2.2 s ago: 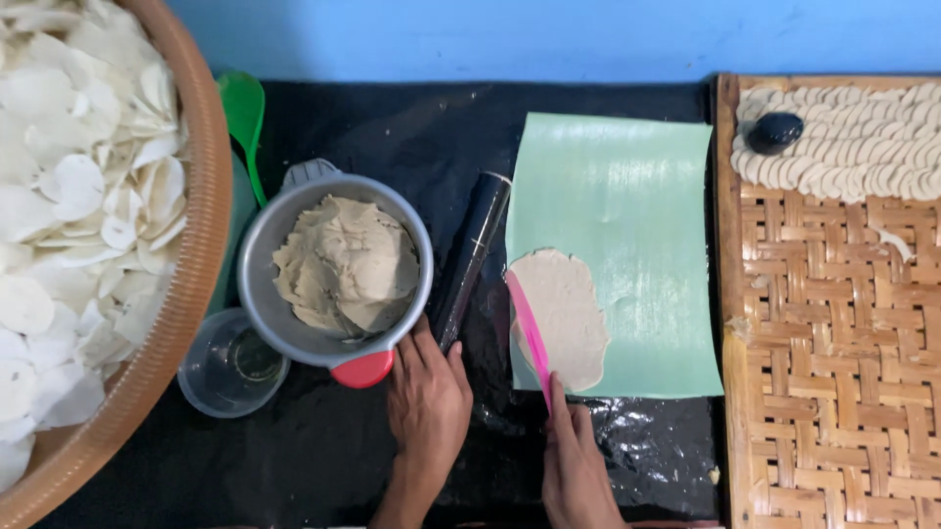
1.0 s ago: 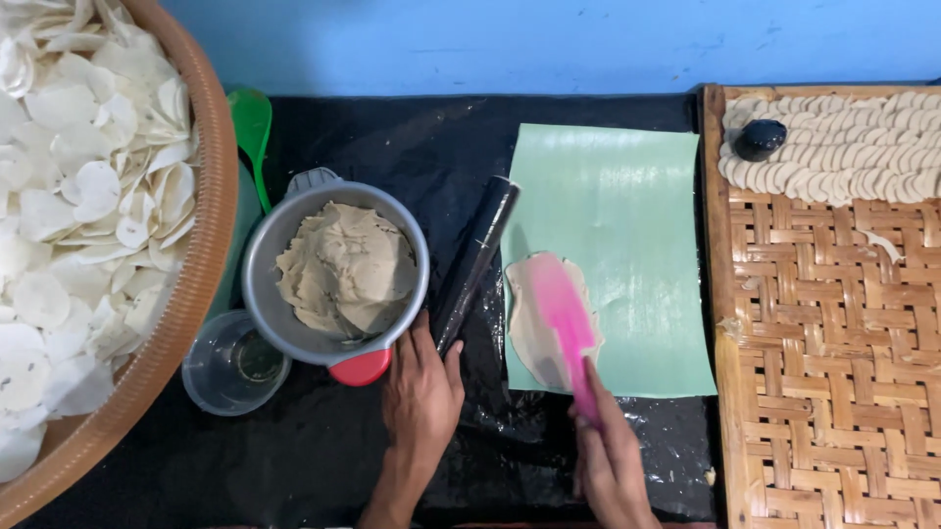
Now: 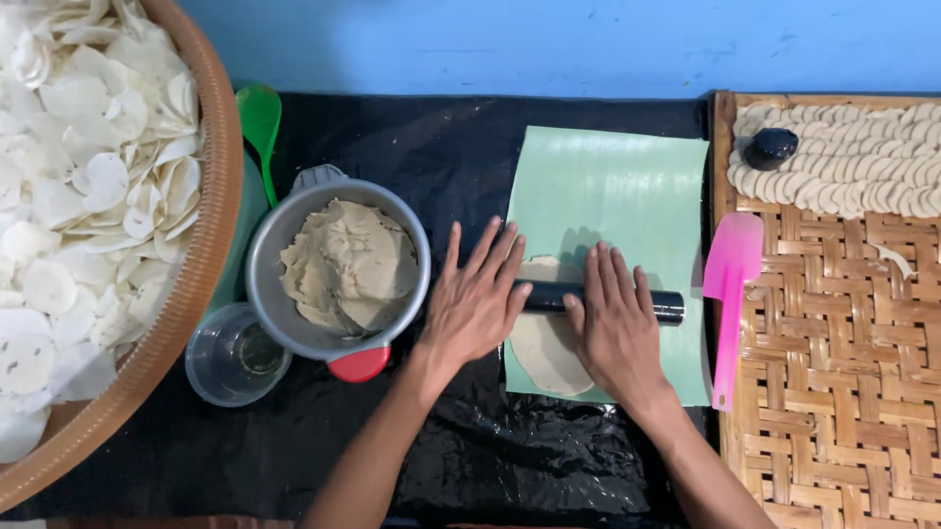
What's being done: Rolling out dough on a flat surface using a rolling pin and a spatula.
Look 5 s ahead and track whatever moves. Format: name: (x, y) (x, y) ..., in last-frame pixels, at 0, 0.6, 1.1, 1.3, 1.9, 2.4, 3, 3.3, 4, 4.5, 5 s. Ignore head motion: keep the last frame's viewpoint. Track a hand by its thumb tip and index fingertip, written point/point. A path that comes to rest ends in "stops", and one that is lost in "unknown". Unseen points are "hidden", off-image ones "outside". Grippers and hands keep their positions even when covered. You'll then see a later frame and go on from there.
pink spatula: (731, 301) (731, 301) (731, 301) (731, 301) (731, 301) (724, 306) (717, 307) (441, 355) (286, 341) (296, 338) (317, 326)
black rolling pin: (559, 298) (560, 230) (565, 260) (559, 280) (564, 351) (524, 281) (451, 249) stops
left hand: (526, 287)/(518, 236) (509, 211)/(507, 175) (501, 279)/(509, 237) (510, 302)/(489, 249) (518, 398)/(503, 355) (503, 342)/(471, 305) (534, 372)/(506, 324) (453, 356)/(453, 353) (313, 320)/(311, 341) (330, 313)/(327, 327) (358, 307)/(365, 309)
right hand: (569, 299)/(595, 251) (609, 165)/(640, 139) (601, 191)/(605, 190) (588, 234)/(605, 202) (613, 396)/(630, 343) (710, 340)/(737, 335) (701, 335)/(706, 335) (467, 387)/(469, 376) (402, 289)/(418, 244) (400, 299)/(416, 244) (400, 296)/(414, 243)

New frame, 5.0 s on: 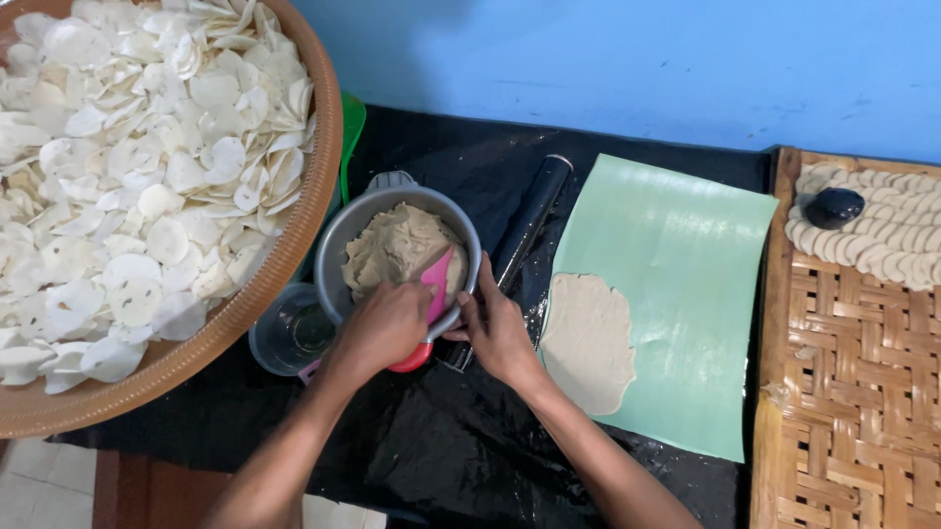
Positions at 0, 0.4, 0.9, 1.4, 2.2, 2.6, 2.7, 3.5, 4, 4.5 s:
pink spatula: (390, 309) (393, 310) (406, 320) (552, 361) (586, 379) (596, 374) (600, 389) (459, 264) (441, 263) (441, 263)
black rolling pin: (507, 262) (507, 262) (507, 262) (507, 262) (507, 262) (507, 262) (507, 262) (507, 262) (522, 262) (536, 269)
light green sheet: (656, 301) (656, 301) (656, 301) (656, 301) (656, 301) (656, 301) (656, 301) (656, 301) (656, 301) (642, 261)
flattened oval of dough: (588, 342) (588, 342) (588, 342) (588, 342) (588, 342) (588, 342) (588, 342) (588, 342) (588, 342) (575, 303)
larger scoop of dough: hidden (455, 274) (459, 266) (619, 314) (641, 368) (650, 368) (650, 368) (650, 368) (650, 368) (639, 360)
left hand: (425, 300)/(429, 303) (423, 295)/(418, 307) (418, 291)/(419, 315) (557, 364)/(550, 362) (557, 400)/(606, 355) (594, 393)/(620, 351) (596, 407)/(626, 368) (469, 279)/(458, 235) (546, 313)/(538, 278) (551, 321)/(520, 266)
right hand: (464, 296)/(483, 250) (470, 292)/(484, 249) (501, 338)/(505, 290) (688, 439)/(680, 416) (683, 416)/(682, 399) (685, 416)/(683, 398) (686, 419)/(684, 399) (699, 429)/(697, 409) (687, 425)/(695, 402) (704, 400)/(734, 371)

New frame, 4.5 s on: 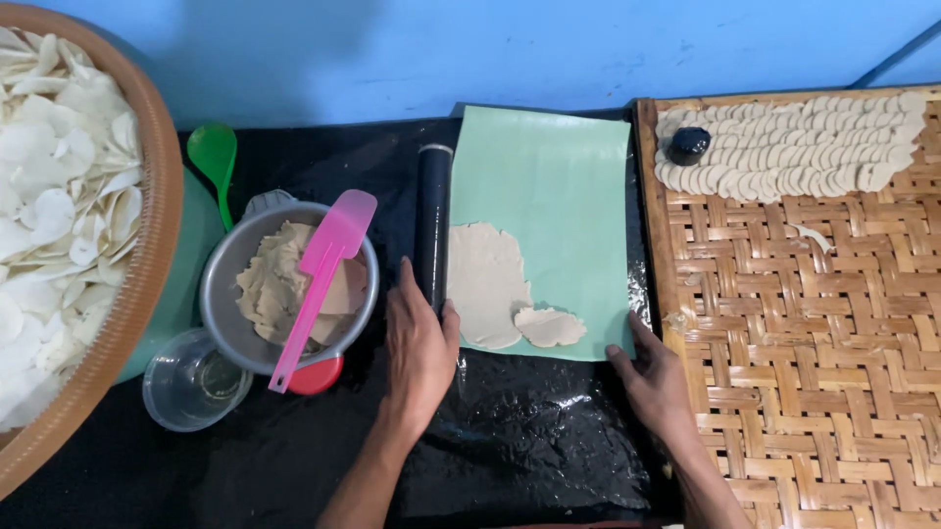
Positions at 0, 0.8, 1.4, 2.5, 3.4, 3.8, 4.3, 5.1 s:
black rolling pin: (432, 260) (530, 357) (530, 322) (525, 357) (529, 351) (527, 357) (524, 322) (527, 378)
light green sheet: (537, 231) (518, 238) stops
left hand: (449, 309)/(404, 261) (514, 378)/(519, 334) (530, 280)/(509, 238) (520, 370)/(509, 317) (510, 372)/(503, 322) (512, 379)/(507, 334) (513, 302)/(491, 253) (505, 392)/(501, 358)
right hand: (611, 349)/(634, 315) (579, 347)/(585, 306) (577, 261)/(598, 220) (576, 345)/(588, 295) (573, 365)/(599, 311) (579, 373)/(601, 327) (569, 298)/(590, 249) (595, 395)/(592, 351)

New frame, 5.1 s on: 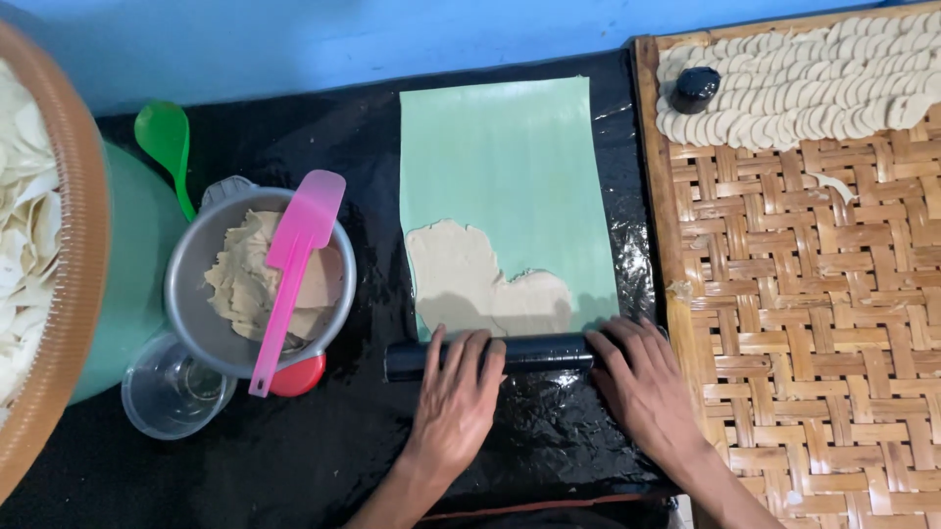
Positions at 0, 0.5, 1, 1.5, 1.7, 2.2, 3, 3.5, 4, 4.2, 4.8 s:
black rolling pin: (525, 356) (515, 339) (530, 378) (520, 347) (517, 327) (522, 351) (517, 280) (513, 250) (511, 278) (507, 295) (510, 234)
left hand: (500, 374)/(495, 340) (498, 364)/(497, 317) (487, 398)/(499, 360) (499, 368)/(494, 323) (515, 330)/(487, 271) (497, 374)/(496, 328) (514, 255)/(490, 206) (505, 220)/(486, 196) (505, 299)/(493, 260) (503, 322)/(489, 276) (513, 186)/(481, 136)
right hand: (595, 371)/(592, 327) (585, 359)/(596, 297) (598, 394)/(596, 353) (579, 368)/(590, 308) (573, 327)/(593, 267) (592, 376)/(589, 324) (562, 238)/(570, 193) (582, 151)/(594, 132) (549, 252)/(553, 246) (546, 289)/(549, 261) (549, 163)/(561, 129)

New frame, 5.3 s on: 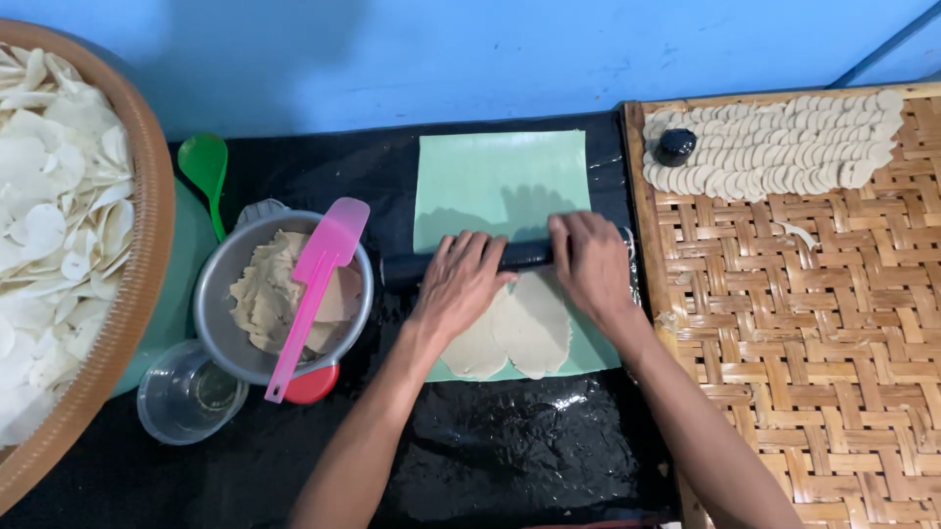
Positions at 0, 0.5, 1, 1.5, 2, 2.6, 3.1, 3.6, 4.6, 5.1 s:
pink spatula: (318, 288) (318, 288) (318, 288) (318, 288) (318, 288) (318, 288) (318, 288) (247, 323) (292, 346) (290, 359)
black rolling pin: (507, 259) (498, 313) (498, 314) (501, 280) (496, 278) (495, 283) (498, 293) stops
left hand: (513, 279)/(500, 239) (513, 321)/(488, 270) (513, 324)/(480, 269) (497, 250)/(470, 207) (489, 291)/(472, 255) (482, 307)/(471, 265) (406, 296)/(382, 268) (250, 324)/(238, 317) (306, 325)/(305, 326) (303, 322)/(307, 332)
right hand: (557, 223)/(558, 225) (532, 303)/(548, 256) (522, 306)/(543, 255) (522, 246)/(534, 207) (518, 246)/(532, 212) (538, 274)/(549, 238) (536, 282)/(551, 246) (440, 309)/(445, 272) (347, 330)/(366, 263) (345, 329)/(366, 262)

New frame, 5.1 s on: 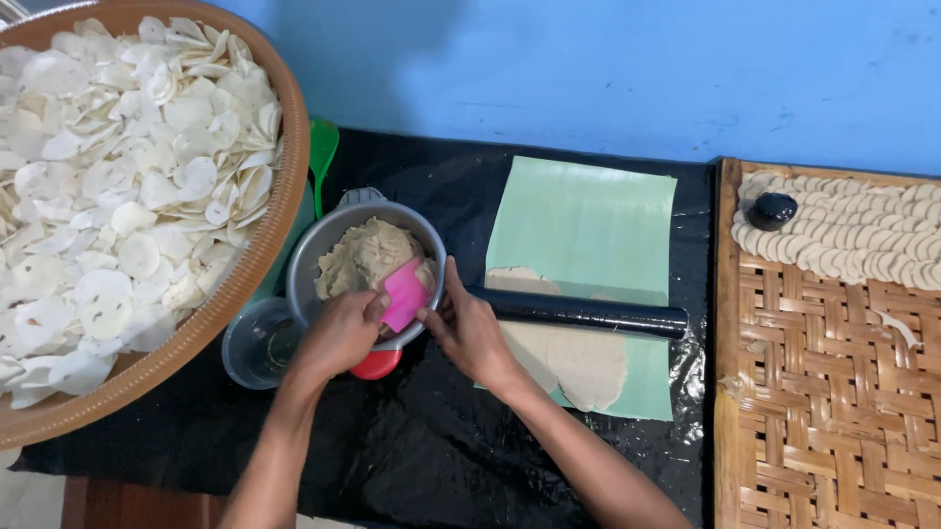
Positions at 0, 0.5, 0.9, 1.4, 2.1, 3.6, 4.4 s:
pink spatula: (365, 329) (410, 332) (570, 376) (574, 380) (572, 380) (367, 317) (367, 317)
black rolling pin: (563, 312) (563, 312) (565, 297) (561, 295) (559, 294) (569, 302) (568, 337)
light green sheet: (579, 284) (579, 284) (579, 284) (579, 284) (579, 284) (579, 284) (543, 282)
flattened oval of dough: (522, 332) (522, 332) (522, 332) (522, 332) (522, 332) (522, 332) (493, 322)
small scoop of dough: (425, 275) (472, 273) (642, 352) (636, 372) (634, 372) (634, 372) (596, 377)
left hand: (384, 297)/(383, 308) (417, 320)/(408, 345) (565, 385)/(580, 356) (553, 404)/(603, 361) (570, 399)/(590, 355) (466, 325)/(460, 286) (558, 355)/(564, 314)
right hand: (421, 312)/(452, 255) (543, 303)/(557, 252) (651, 260)/(662, 226) (647, 248)/(649, 221) (648, 248)/(647, 224) (674, 297)/(697, 285) (633, 408)/(648, 365)

